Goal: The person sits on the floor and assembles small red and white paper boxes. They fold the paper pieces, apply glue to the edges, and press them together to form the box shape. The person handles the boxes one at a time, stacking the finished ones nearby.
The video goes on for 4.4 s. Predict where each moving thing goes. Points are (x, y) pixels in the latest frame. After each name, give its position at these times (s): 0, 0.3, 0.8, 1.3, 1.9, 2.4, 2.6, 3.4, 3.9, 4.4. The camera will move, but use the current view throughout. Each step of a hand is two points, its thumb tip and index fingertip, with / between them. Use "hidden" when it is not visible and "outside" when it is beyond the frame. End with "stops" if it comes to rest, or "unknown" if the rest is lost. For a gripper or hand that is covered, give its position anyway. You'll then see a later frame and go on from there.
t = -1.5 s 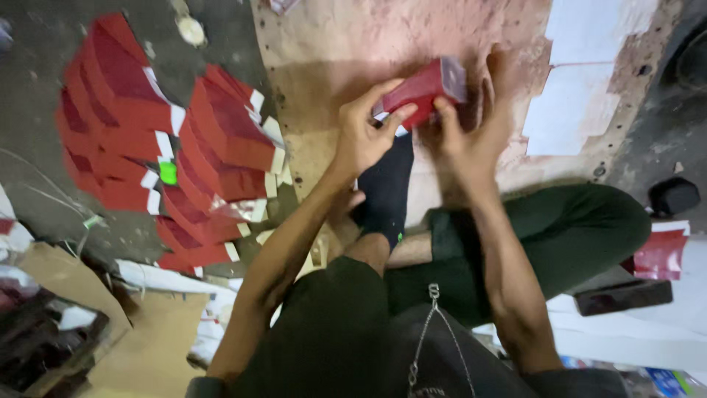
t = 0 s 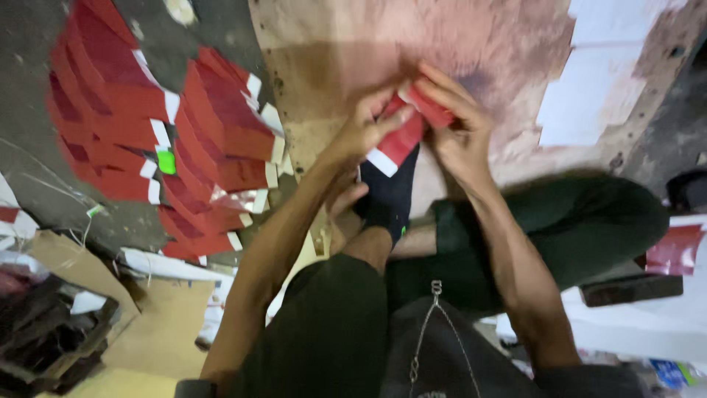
stack of red and white paper box blanks: (404, 124) (421, 113) (447, 23) outside outside outside outside outside outside outside
left hand: (410, 108)/(417, 84) (418, 99)/(418, 67) (381, 70)/(410, 16) (447, 22)/outside outside outside (516, 7)/outside outside outside outside
right hand: (439, 112)/(436, 76) (463, 76)/(471, 32) (471, 18)/outside (503, 28)/outside outside (522, 17)/outside (555, 9)/outside outside outside outside

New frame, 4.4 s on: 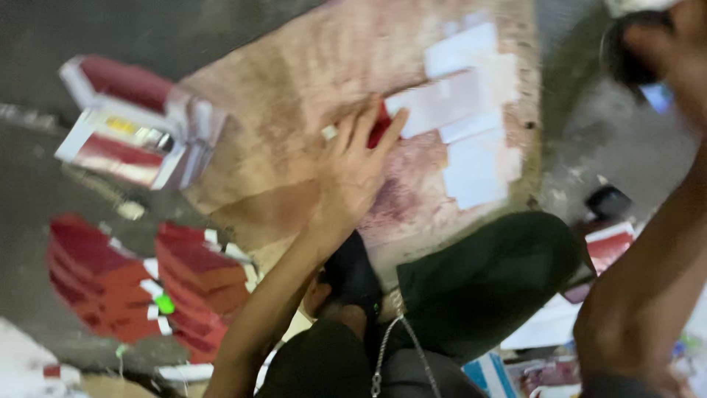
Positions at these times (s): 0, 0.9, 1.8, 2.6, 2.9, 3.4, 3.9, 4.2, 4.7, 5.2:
stack of red and white paper box blanks: (415, 108) (419, 111) (408, 129) (381, 139) (403, 137) (369, 142) (404, 120) (393, 120) (385, 127) (408, 120)
round dark glue pad: (641, 49) (503, 79) hidden (430, 113) (491, 127) (407, 124) (491, 140) (482, 108) (454, 111) (562, 81)
left hand: (379, 148)/(400, 108) (395, 140)/(359, 86) (393, 151)/(373, 103) (398, 164)/(365, 115) (392, 162)/(365, 115) (380, 160)/(355, 110) (355, 155)/(398, 122) (375, 149)/(401, 121) (386, 155)/(335, 105) (377, 152)/(367, 136)
right hand: (646, 46)/(682, 24) (471, 93)/(493, 63) unknown

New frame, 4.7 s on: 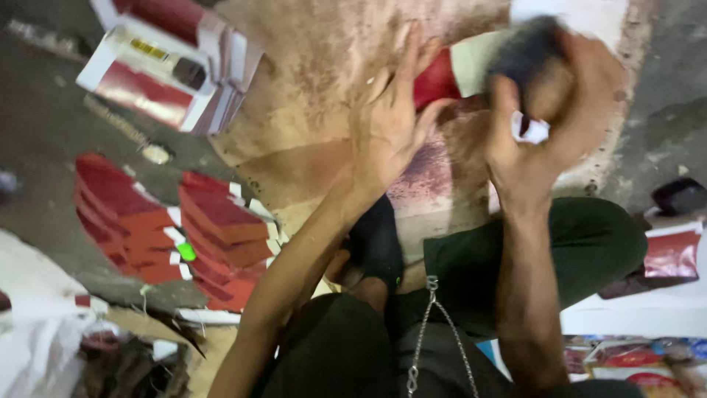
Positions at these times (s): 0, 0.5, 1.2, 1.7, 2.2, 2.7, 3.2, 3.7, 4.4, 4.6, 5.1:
stack of red and white paper box blanks: (464, 66) (493, 63) (483, 74) (529, 45) (523, 62) (407, 158) (411, 162) (413, 167) (399, 188) stops
round dark glue pad: (532, 69) (684, 58) hidden hidden hidden hidden hidden hidden hidden hidden hidden
smaller stack of red and white paper box blanks: hidden hidden outside (318, 41) (318, 41) (318, 41) (318, 41) (318, 41) hidden hidden hidden
left hand: (454, 104)/(411, 28) (443, 99)/(438, 76) (358, 20)/outside (472, 63)/(506, 11) (473, 58)/(495, 22) (416, 177)/(407, 138) (396, 192)/(391, 166) (378, 182)/(392, 153) (371, 212)/(385, 192) (379, 216)/(385, 192) (378, 212)/(382, 186)
right hand: (489, 87)/(535, 48) (563, 52)/(680, 5) (460, 111)/(571, 39) (561, 82)/(636, 16) (596, 85)/(644, 53) (427, 168)/(429, 159) (411, 183)/(427, 188) (405, 182)/(415, 184) (434, 165)/(436, 150) (432, 165)/(444, 150) (423, 167)/(431, 148)

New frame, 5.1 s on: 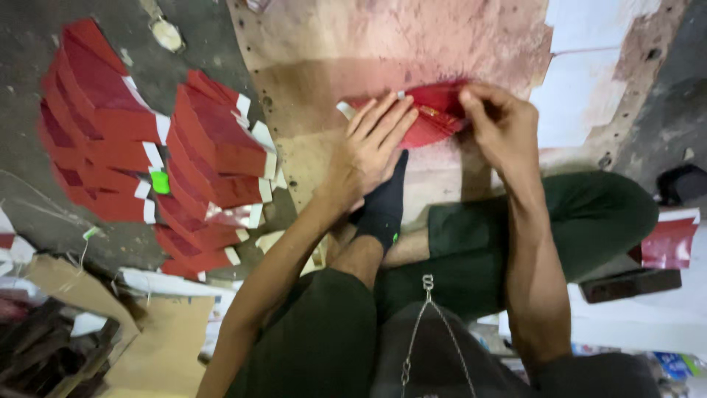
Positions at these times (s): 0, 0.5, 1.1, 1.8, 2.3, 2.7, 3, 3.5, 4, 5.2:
stack of red and white paper box blanks: (425, 113) (422, 96) (419, 109) (418, 103) (416, 111) (417, 105) (413, 104) (414, 99) (407, 101) (424, 91)
left hand: (398, 138)/(413, 99) (401, 139)/(413, 99) (405, 145)/(413, 99) (412, 147)/(412, 100) (413, 147)/(412, 101) (411, 148)/(409, 101) (410, 146)/(410, 99) (412, 143)/(404, 95) (399, 135)/(401, 94) (412, 84)/(439, 56)
right hand: (458, 85)/(468, 66) (450, 92)/(469, 73) (448, 89)/(460, 71) (443, 92)/(456, 72) (446, 86)/(458, 69) (448, 83)/(457, 67) (441, 81)/(455, 63) (433, 86)/(447, 60) (436, 80)/(442, 75) (443, 89)/(463, 63)

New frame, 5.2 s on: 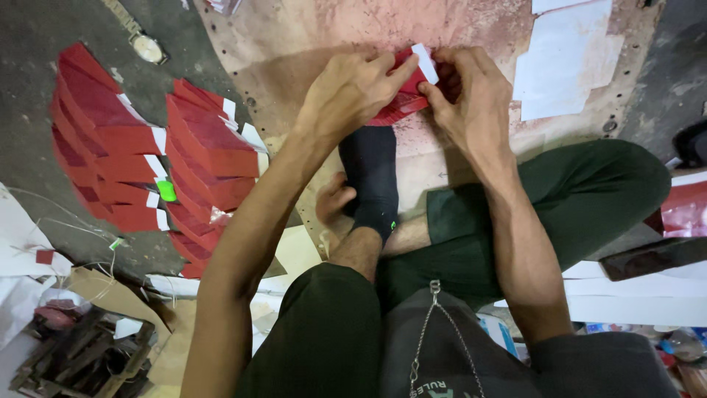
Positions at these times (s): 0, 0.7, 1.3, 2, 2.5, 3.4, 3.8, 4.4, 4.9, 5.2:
stack of red and white paper box blanks: (404, 88) (399, 97) (397, 96) (402, 94) (404, 97) (399, 93) (397, 88) (389, 114) (382, 107) (400, 91)
left hand: (392, 82)/(415, 51) (390, 92)/(401, 78) (398, 112)/(386, 99) (387, 91)/(380, 86) (385, 112)/(389, 71) (390, 119)/(393, 89) (385, 120)/(387, 93) (391, 154)/(380, 112) (388, 154)/(378, 115) (396, 138)/(386, 108)
right hand: (423, 84)/(439, 55) (429, 106)/(410, 84) (428, 98)/(420, 90) (418, 97)/(391, 79) (545, 27)/outside (409, 45)/(349, 57) (417, 30)/(360, 42) (376, 86)/(382, 67) (395, 87)/(382, 40) (528, 38)/outside

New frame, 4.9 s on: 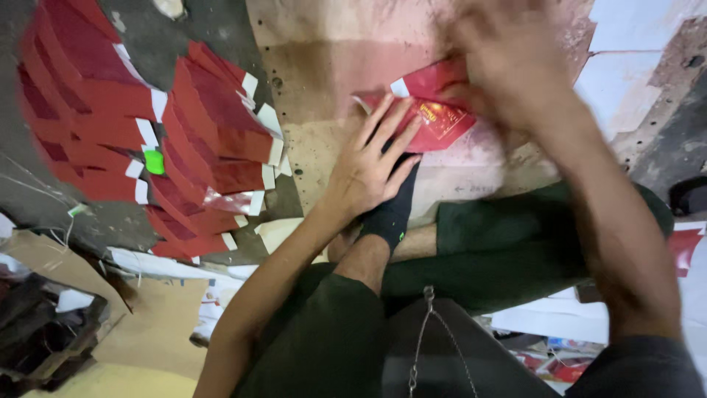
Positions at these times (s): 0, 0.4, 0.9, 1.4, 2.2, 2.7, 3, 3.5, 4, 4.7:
stack of red and white paper box blanks: (429, 108) (450, 95) (491, 100) (472, 100) (461, 99) (446, 102) (443, 117) (440, 105) (441, 97) (444, 108)
left hand: (420, 159)/(422, 116) (433, 144)/(431, 110) (472, 147)/(466, 110) (469, 149)/(463, 98) (465, 141)/(468, 80) (427, 151)/(430, 105) (432, 159)/(434, 113) (430, 148)/(435, 104) (430, 141)/(437, 98) (426, 151)/(432, 105)
right hand: (447, 91)/(450, 36) (596, 69)/(678, 17) unknown

